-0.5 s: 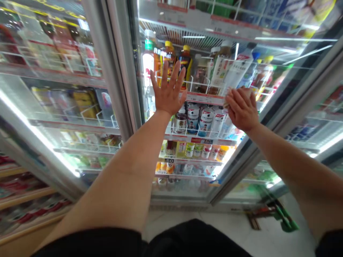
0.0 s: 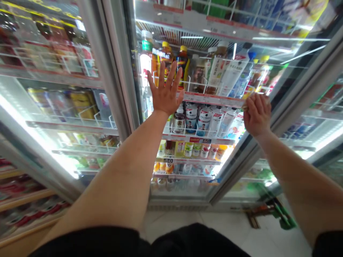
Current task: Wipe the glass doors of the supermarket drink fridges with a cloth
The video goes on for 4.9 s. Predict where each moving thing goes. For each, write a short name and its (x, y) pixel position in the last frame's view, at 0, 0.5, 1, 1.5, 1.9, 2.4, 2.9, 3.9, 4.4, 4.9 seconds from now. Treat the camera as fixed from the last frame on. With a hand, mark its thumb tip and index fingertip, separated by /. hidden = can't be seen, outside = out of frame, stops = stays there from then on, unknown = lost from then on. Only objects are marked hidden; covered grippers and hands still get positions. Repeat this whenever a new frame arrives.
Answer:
crumpled beige patterned cloth: (256, 102) (273, 83) (238, 64) (177, 78) (179, 82) (191, 44) (207, 51) (196, 92) (176, 79) (162, 96)
left hand: (185, 93)/(183, 68) (185, 92)/(183, 68) (184, 92)/(182, 69) (185, 99)/(186, 79) (185, 100)/(186, 87) (194, 70)/(204, 47) (212, 71)/(228, 53) (193, 104)/(208, 100) (178, 98)/(189, 89) (167, 113)/(174, 105)
right hand: (242, 114)/(243, 101) (262, 87)/(275, 71) (221, 76)/(225, 53) (184, 78)/(178, 44) (233, 92)/(237, 73) (235, 95)/(239, 77) (234, 94)/(237, 77) stops

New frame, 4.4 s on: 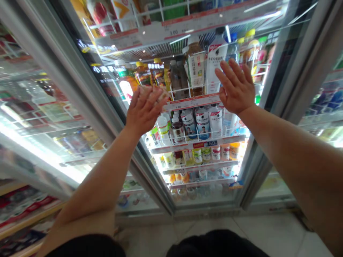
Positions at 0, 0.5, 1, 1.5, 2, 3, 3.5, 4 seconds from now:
crumpled beige patterned cloth: (152, 96) (146, 116) (174, 114) (196, 120) (194, 85) (151, 54) (150, 91) (165, 126)
left hand: (161, 113)/(169, 101) (157, 130)/(161, 120) (178, 126)/(186, 114) (194, 126)/(211, 119) (197, 98)/(211, 85) (167, 76)/(164, 48) (162, 104)/(164, 86) (167, 131)/(176, 123)

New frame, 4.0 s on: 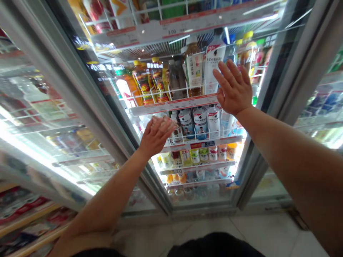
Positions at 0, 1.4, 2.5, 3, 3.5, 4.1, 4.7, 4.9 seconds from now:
crumpled beige patterned cloth: (162, 126) (184, 100) (216, 86) (210, 89) (213, 87) (212, 59) (219, 34) (221, 57)
left hand: (164, 131)/(173, 123) (188, 115)/(201, 102) (212, 96)/(219, 73) (186, 113)/(193, 94) (171, 108)/(170, 88) stops
right hand: (220, 89)/(213, 70) (219, 88)/(212, 70) (216, 97)/(218, 70) (214, 100)/(208, 83) (213, 103)/(204, 91) (199, 75)/(192, 53) (205, 55)/(206, 25) (211, 70)/(207, 45)

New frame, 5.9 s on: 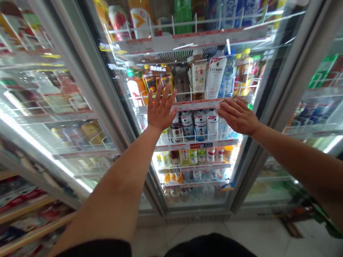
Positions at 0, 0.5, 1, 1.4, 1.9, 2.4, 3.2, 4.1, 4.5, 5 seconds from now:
crumpled beige patterned cloth: (229, 108) (212, 125) (209, 96) (215, 44) (174, 93) (179, 97) (200, 97) (193, 86) (199, 88) (190, 81)
left hand: (176, 108)/(176, 90) (176, 108)/(176, 91) (177, 108)/(176, 92) (177, 108)/(177, 91) (180, 113)/(179, 99) (177, 108)/(179, 98) (201, 106)/(210, 97) (195, 102)/(204, 85) (196, 103)/(210, 87) (194, 98)/(201, 79)
right hand: (225, 121)/(218, 113) (211, 134)/(202, 129) (203, 106)/(192, 94) (206, 56)/(203, 35) (175, 107)/(166, 76) (215, 97)/(214, 78) (217, 97)/(212, 78) (218, 91)/(210, 78) stops

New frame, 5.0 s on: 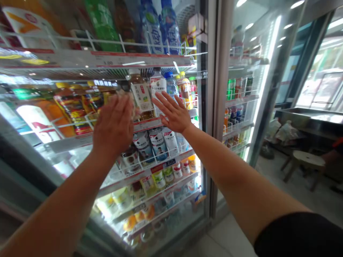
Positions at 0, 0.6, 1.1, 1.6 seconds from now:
crumpled beige patterned cloth: (123, 106) (144, 144) (127, 146) (76, 104)
left hand: (136, 123)/(137, 103) (140, 153)/(153, 141) (126, 157)/(141, 145) (99, 126)/(94, 103)

